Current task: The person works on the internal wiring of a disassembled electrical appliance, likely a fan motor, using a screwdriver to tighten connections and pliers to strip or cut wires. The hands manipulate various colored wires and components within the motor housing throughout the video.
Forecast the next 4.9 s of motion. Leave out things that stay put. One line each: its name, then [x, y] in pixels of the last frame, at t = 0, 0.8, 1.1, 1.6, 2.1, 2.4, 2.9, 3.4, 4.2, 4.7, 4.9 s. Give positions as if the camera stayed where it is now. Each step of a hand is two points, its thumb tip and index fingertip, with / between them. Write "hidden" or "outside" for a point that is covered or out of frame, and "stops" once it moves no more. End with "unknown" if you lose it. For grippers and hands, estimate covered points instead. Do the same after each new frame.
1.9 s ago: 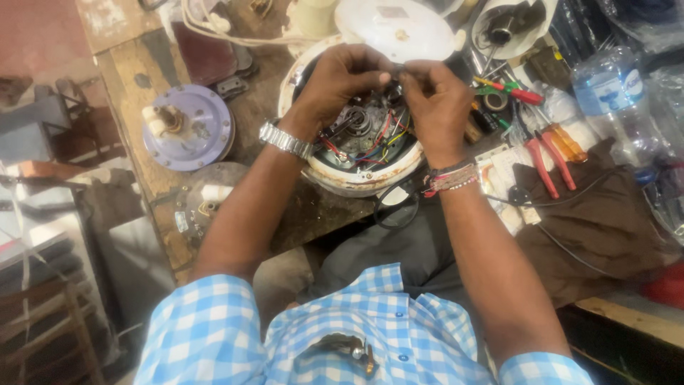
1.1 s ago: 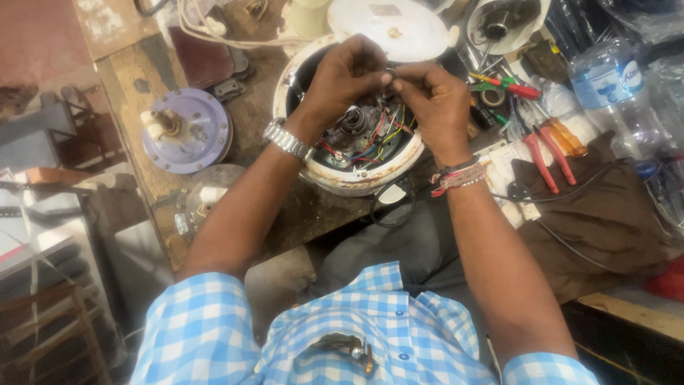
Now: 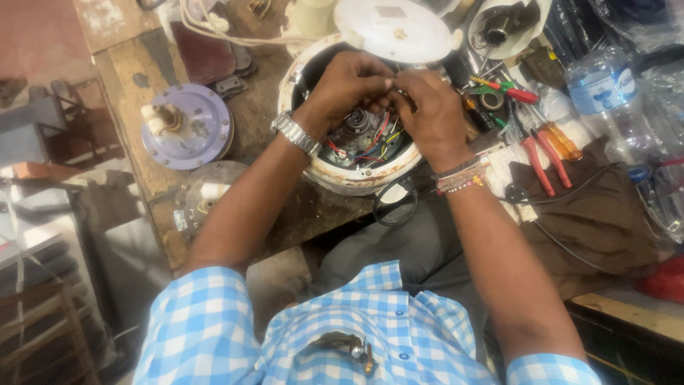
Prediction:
yellow and white wires: [392, 107] [404, 90] [404, 90] [402, 88] [400, 89] [399, 89] [385, 106] [405, 94] [398, 101] [386, 94] [385, 91]
left hand: [386, 82]/[390, 80] [359, 85]/[365, 82] [365, 85]/[365, 84] [365, 90]/[363, 86] [368, 92]/[371, 81] [363, 98]/[356, 91] [369, 93]/[363, 87] [379, 86]/[382, 76] [367, 79]/[369, 81] stops
right hand: [394, 95]/[396, 82] [416, 90]/[422, 82] [413, 95]/[418, 86] [415, 92]/[422, 84] [414, 87]/[417, 79] [415, 90]/[416, 86] [385, 103]/[387, 100] [431, 80]/[437, 74] [401, 87]/[406, 86] [386, 101]/[393, 100] [396, 100]/[398, 101]

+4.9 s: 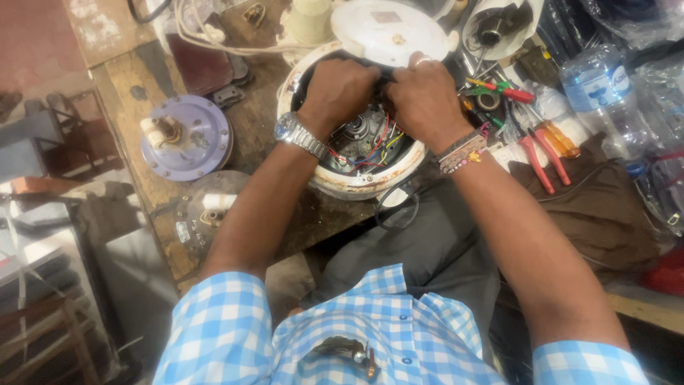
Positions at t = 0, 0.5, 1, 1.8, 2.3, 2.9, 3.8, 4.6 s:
yellow and white wires: [384, 91] [384, 89] [385, 95] [405, 98] stops
left hand: [367, 80]/[368, 85] [374, 93]/[369, 97] [380, 89]/[385, 84] [380, 96]/[388, 95] [381, 99]/[393, 95] [382, 90]/[387, 84] [368, 99]/[364, 100] [360, 98]/[357, 97]
right hand: [395, 100]/[397, 100] [397, 94]/[400, 97] [393, 97]/[393, 100] [412, 85]/[416, 83] stops

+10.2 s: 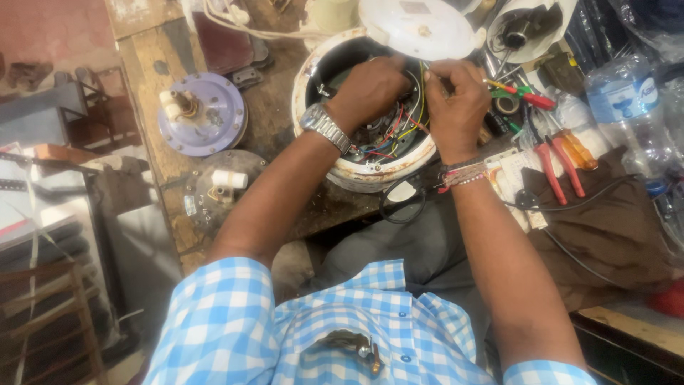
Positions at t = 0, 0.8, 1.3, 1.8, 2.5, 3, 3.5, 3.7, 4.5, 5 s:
right hand: [430, 74]/[433, 73] [458, 67]/[466, 57] [422, 114]/[426, 77] [430, 112]/[424, 73] [435, 111]/[423, 75] [433, 114]/[421, 77] [432, 112]/[420, 77] [430, 112]/[418, 72] [434, 111]/[423, 77] [434, 112]/[422, 80]

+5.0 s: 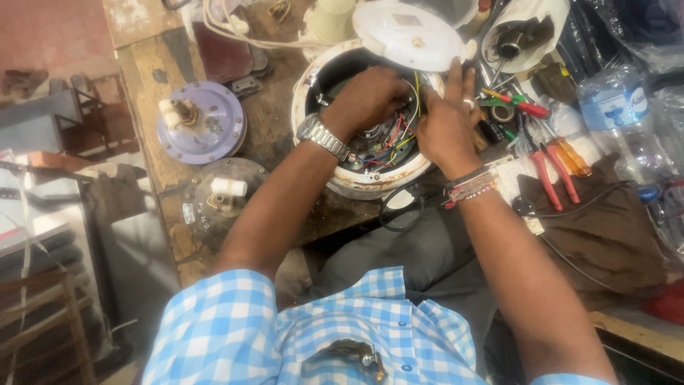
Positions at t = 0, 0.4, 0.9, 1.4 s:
left hand: [399, 104]/[402, 99] [397, 101]/[401, 99] [396, 92]/[399, 89] [369, 81]/[374, 78]

